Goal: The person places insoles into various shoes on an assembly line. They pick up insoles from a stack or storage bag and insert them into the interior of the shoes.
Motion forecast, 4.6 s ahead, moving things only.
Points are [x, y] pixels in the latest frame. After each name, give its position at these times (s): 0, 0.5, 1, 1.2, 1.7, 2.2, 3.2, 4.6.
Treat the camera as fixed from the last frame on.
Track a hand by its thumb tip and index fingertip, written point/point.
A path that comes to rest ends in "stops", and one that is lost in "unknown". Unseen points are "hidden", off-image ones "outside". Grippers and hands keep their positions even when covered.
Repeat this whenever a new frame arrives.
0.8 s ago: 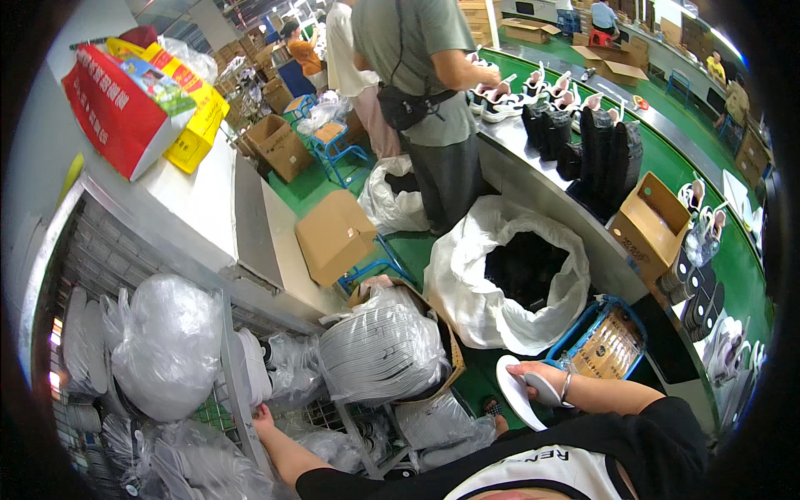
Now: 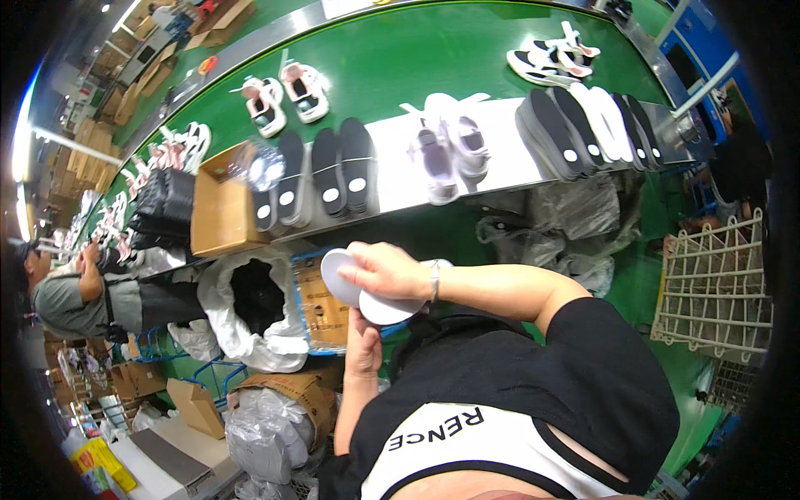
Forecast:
white insole: [341, 276] [449, 195] [361, 153] [335, 168] [350, 152] stops
white insole: [388, 307] [486, 217] [517, 152] [504, 152] [514, 163] [500, 182] hidden hidden
white and lilac sneaker: [459, 135] [459, 135] [459, 135] [459, 135] [454, 120] [480, 147] [493, 158] [494, 144]
left hand: [374, 328]/[364, 290] [462, 203]/[455, 191] [355, 142]/[353, 141] [337, 157]/[314, 144] [476, 139]/[475, 109] [477, 128]/[469, 121] [479, 131]/[469, 124] [484, 124]/[475, 118]
right hand: [344, 275]/[354, 267] [482, 180]/[488, 169] [507, 153]/[512, 152] [501, 157]/[508, 162] [511, 168]/[520, 168] [487, 157]/[493, 160] [496, 179]/[493, 179] [499, 133]/[495, 140]

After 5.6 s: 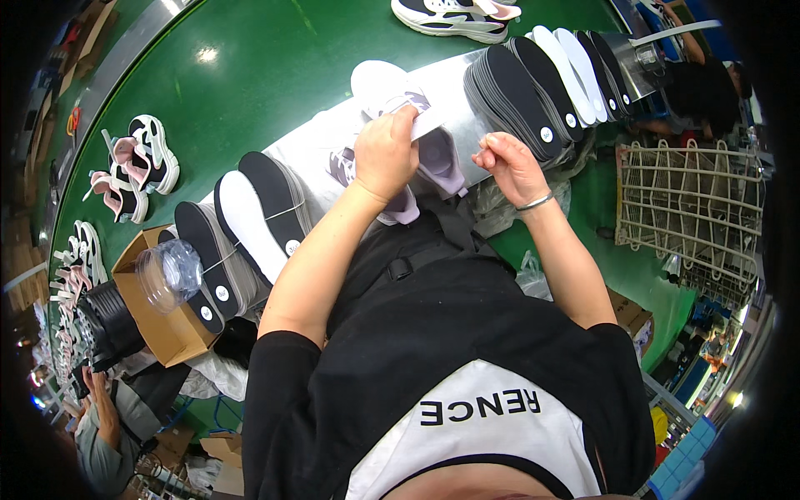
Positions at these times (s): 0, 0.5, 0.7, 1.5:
white and lilac sneaker: [419, 131] [372, 135] stops
left hand: [408, 136]/[415, 111] [405, 163]/[400, 151] [181, 245]/[174, 233] [274, 241]/[226, 233]
right hand: [493, 138]/[483, 145] [435, 162]/[427, 157] [390, 192]/[384, 177] [374, 209]/[373, 199]

